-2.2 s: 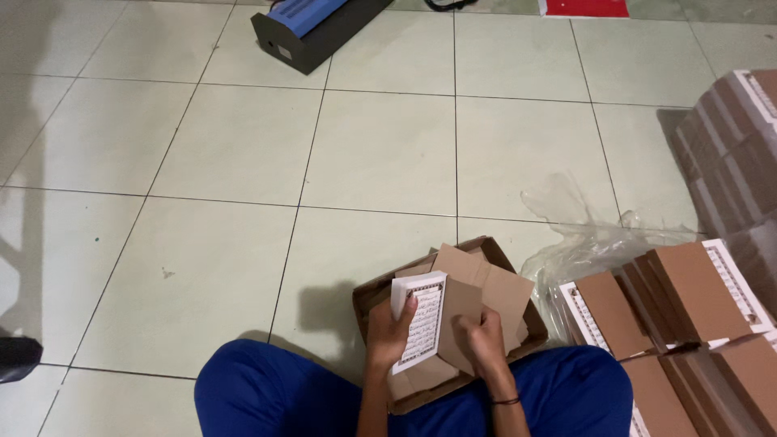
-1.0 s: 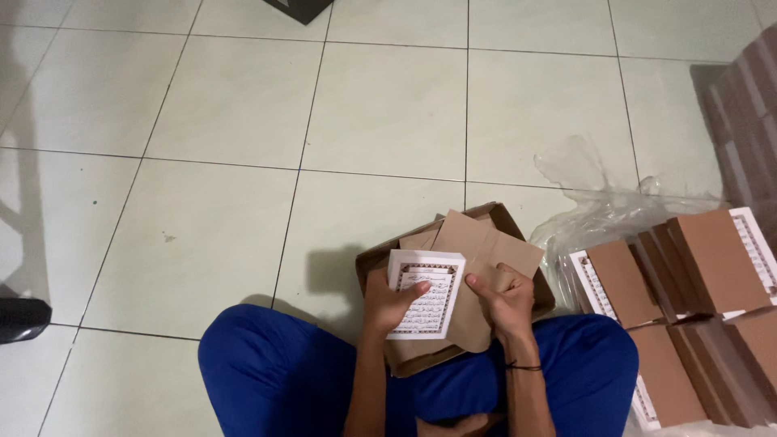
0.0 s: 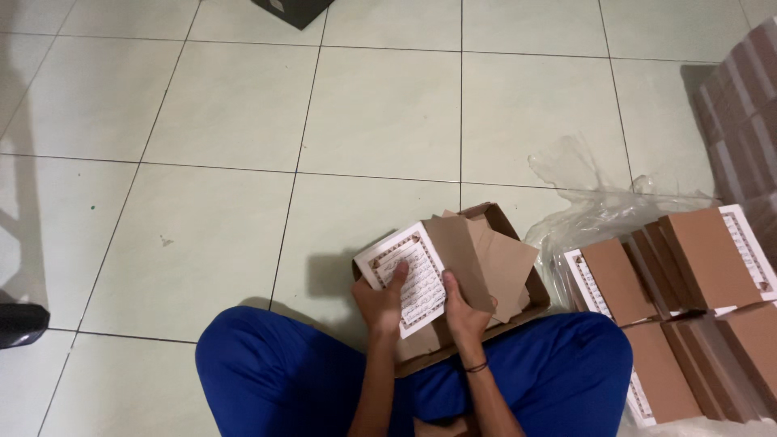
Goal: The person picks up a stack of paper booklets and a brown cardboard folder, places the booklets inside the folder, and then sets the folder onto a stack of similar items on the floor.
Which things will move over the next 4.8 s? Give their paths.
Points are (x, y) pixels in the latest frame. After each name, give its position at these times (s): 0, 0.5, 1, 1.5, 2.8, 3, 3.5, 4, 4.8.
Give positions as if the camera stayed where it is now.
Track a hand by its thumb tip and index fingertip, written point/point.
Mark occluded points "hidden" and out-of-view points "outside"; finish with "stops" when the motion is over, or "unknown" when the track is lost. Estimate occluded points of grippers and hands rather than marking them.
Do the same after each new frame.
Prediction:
white booklet with ornate border: (403, 279) (411, 278) (403, 277) (377, 295) (488, 306) (578, 382) outside outside hidden
brown paper wrapper: (459, 265) (469, 259) (469, 243) (477, 249) (494, 261) stops
white booklet with ornate border: (721, 256) (721, 256) (721, 256) (721, 256) (721, 256) (721, 256) (721, 256) (721, 256) (626, 283)
brown paper wrapper: (711, 257) (711, 257) (711, 257) (711, 257) (711, 257) (711, 257) (711, 257) (711, 257) (611, 282)
left hand: (412, 267)/(398, 271) (412, 276)/(399, 267) (396, 286)/(363, 278) (359, 311)/(324, 287) (466, 300)/(471, 287) (566, 361)/(559, 314) outside (742, 340)/(744, 330) (610, 287)/(591, 272)
right hand: (448, 286)/(458, 285) (461, 284)/(478, 278) (462, 288)/(463, 295) (472, 282)/(471, 302) (504, 323)/(494, 312) (584, 411)/(572, 398) outside (770, 429)/outside (656, 317)/(706, 295)

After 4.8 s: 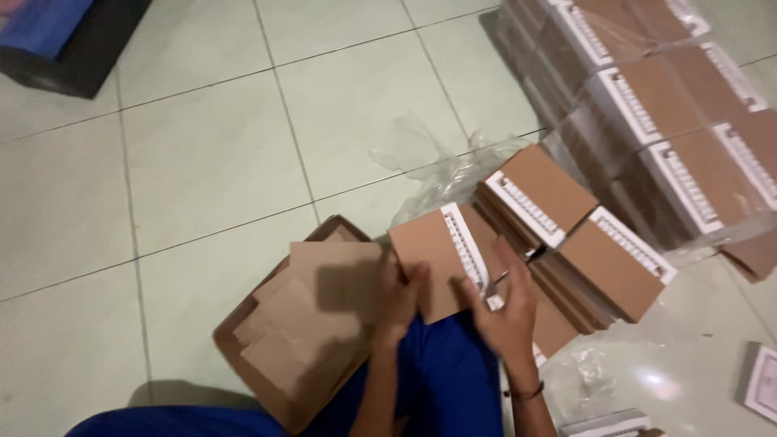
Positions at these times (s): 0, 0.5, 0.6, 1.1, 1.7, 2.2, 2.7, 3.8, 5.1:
white booklet with ornate border: (442, 260) (282, 314) (273, 332) (259, 344) (278, 352) (273, 348) (263, 357) (254, 332) (261, 344)
brown paper wrapper: (429, 265) (247, 296) (245, 303) (274, 322) (328, 334) (323, 338) (322, 338) (303, 281) (322, 318)
left hand: (427, 270)/(416, 258) (293, 318)/(224, 298) (283, 329)/(242, 304) (262, 333)/(273, 333) (289, 338)/(283, 327) (274, 337)/(266, 320) (257, 349)/(255, 342) (251, 329)/(238, 325) (266, 343)/(253, 330)
right hand: (468, 286)/(501, 247) (319, 302)/(299, 322) (292, 336)/(309, 350) (262, 357)/(281, 300) (325, 312)/(324, 325) (312, 313)/(324, 322) (301, 308)/(309, 307) (301, 312)/(316, 299) (307, 314)/(311, 311)

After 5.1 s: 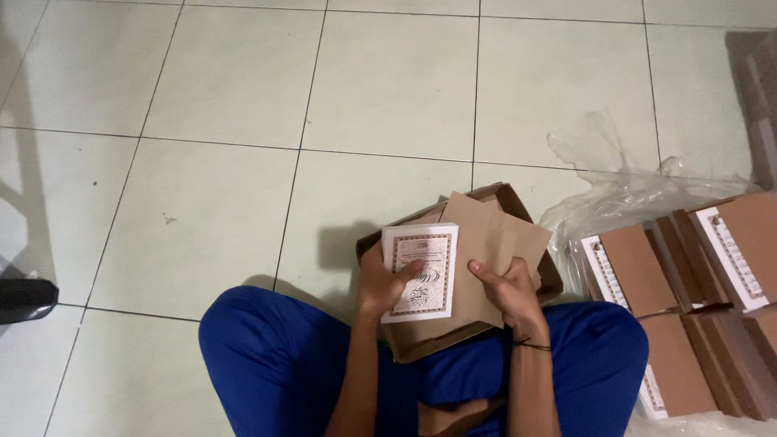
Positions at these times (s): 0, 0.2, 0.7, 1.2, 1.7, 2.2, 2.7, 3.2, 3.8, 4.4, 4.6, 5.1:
white booklet with ornate border: (419, 272) (415, 273) (397, 255) (406, 253) (406, 256) (421, 270) (418, 275) (413, 293) (406, 284) (450, 250) (452, 254) (431, 247)
brown paper wrapper: (481, 273) (480, 275) (458, 226) (470, 227) (472, 230) (482, 269) (483, 277) (484, 289) (481, 270) (467, 254) (469, 257) (445, 246)
left hand: (426, 272)/(414, 256) (423, 274)/(411, 257) (397, 251)/(381, 243) (412, 252)/(391, 243) (410, 255)/(392, 242) (424, 275)/(410, 255) (422, 283)/(412, 259) (413, 296)/(410, 270) (407, 297)/(397, 272) (410, 263)/(380, 215) (400, 247)/(411, 229) (427, 257)/(414, 262)
right hand: (470, 264)/(471, 263) (470, 267)/(467, 262) (506, 261)/(501, 267) (458, 261)/(463, 261) (465, 262)/(466, 265) (465, 282)/(482, 255) (471, 266)/(477, 260) (479, 285)/(481, 253) (468, 254)/(500, 250) (477, 280)/(467, 263) (478, 283)/(470, 261) (447, 260)/(479, 235)

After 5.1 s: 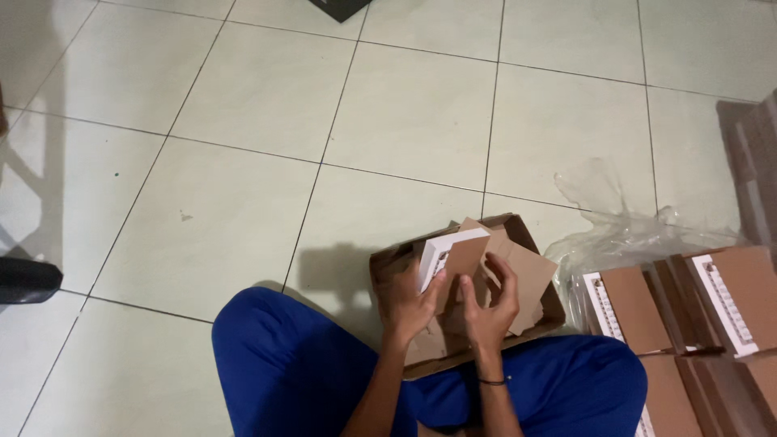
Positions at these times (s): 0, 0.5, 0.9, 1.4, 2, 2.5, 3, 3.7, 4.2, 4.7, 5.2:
white booklet with ornate border: (450, 267) (466, 273) (469, 276) (450, 275) (452, 277) (452, 278) (451, 279) (448, 278) (435, 275) stops
brown paper wrapper: (464, 267) (477, 298) (480, 300) (487, 293) (496, 295) (497, 294) (498, 293) (496, 290) (482, 273) (491, 273) (494, 276)
left hand: (447, 276)/(433, 280) (464, 290)/(450, 289) (464, 295)/(451, 280) (453, 282)/(434, 280) (451, 281)/(438, 276) (455, 286)/(441, 276) (456, 283)/(440, 276) (451, 280)/(439, 278) (437, 275)/(426, 271) stops
right hand: (465, 281)/(496, 260) (462, 282)/(502, 260) (484, 288)/(505, 266) (501, 278)/(493, 284) (510, 283)/(505, 285) (511, 282)/(507, 286) (513, 282)/(507, 286) (513, 281)/(508, 286) (470, 287)/(473, 292) (490, 279)/(478, 294) (495, 285)/(489, 289)

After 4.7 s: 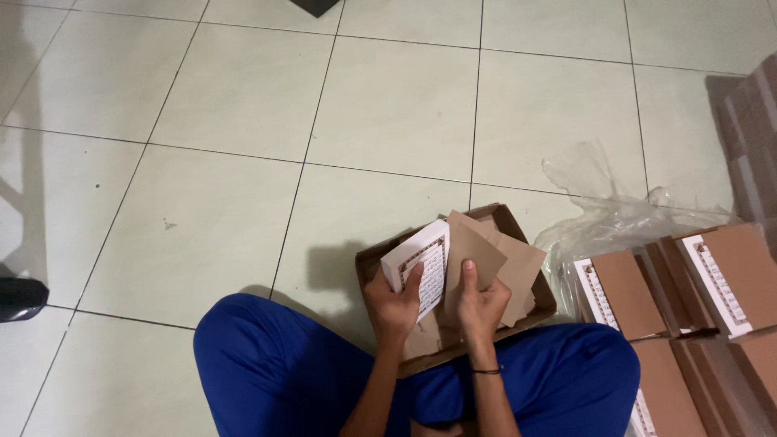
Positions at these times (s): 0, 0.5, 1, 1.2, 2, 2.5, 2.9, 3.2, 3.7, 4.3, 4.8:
white booklet with ornate border: (416, 269) (418, 269) (413, 271) (411, 272) (405, 269) (399, 271) (397, 271) (399, 270) (397, 271) (388, 266) (391, 266)
brown paper wrapper: (474, 265) (479, 267) (488, 272) (489, 274) (491, 266) (492, 267) (488, 266) (473, 256) (484, 258) (476, 245) (495, 254)
left hand: (418, 272)/(408, 267) (419, 273)/(410, 269) (412, 274)/(405, 269) (412, 274)/(404, 267) (406, 271)/(396, 264) (397, 267)/(391, 267) (393, 265)/(387, 268) (397, 267)/(389, 264) (395, 265)/(387, 266) (380, 260)/(376, 261) (381, 262)/(374, 259)
right hand: (473, 271)/(462, 287) (480, 276)/(474, 280) (483, 262)/(478, 268) (483, 264)/(480, 270) (465, 272)/(461, 274) (474, 270)/(470, 278) (451, 291)/(461, 284) (465, 283)/(459, 290) (470, 279)/(469, 288) (445, 289)/(454, 285) (471, 279)/(474, 279)

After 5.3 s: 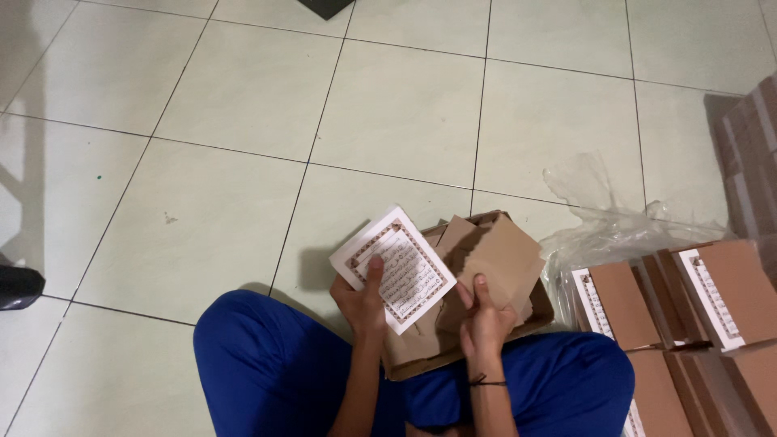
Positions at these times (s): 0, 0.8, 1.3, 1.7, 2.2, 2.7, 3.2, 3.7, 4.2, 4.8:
white booklet with ornate border: (393, 268) (410, 293) (445, 269) (451, 286) (547, 343) outside outside outside outside hidden
brown paper wrapper: (499, 265) (507, 282) stops
booklet in brown paper wrapper: (756, 381) (756, 381) (756, 381) (756, 381) (756, 381) (756, 381) (756, 381) (774, 398) (649, 358) (410, 277)
left hand: (379, 264)/(371, 260) (407, 269)/(403, 267) (472, 313)/(461, 273) (423, 281)/(431, 263) (513, 312)/(502, 302) outside outside (680, 368)/(692, 361) (680, 428)/(666, 337) (391, 273)/(392, 269)
right hand: (481, 282)/(490, 278) (451, 312)/(444, 285) (464, 327)/(474, 324) (466, 304)/(502, 272) (533, 361)/(543, 346) outside outside (730, 398)/outside (647, 371)/(648, 414) (445, 282)/(434, 272)

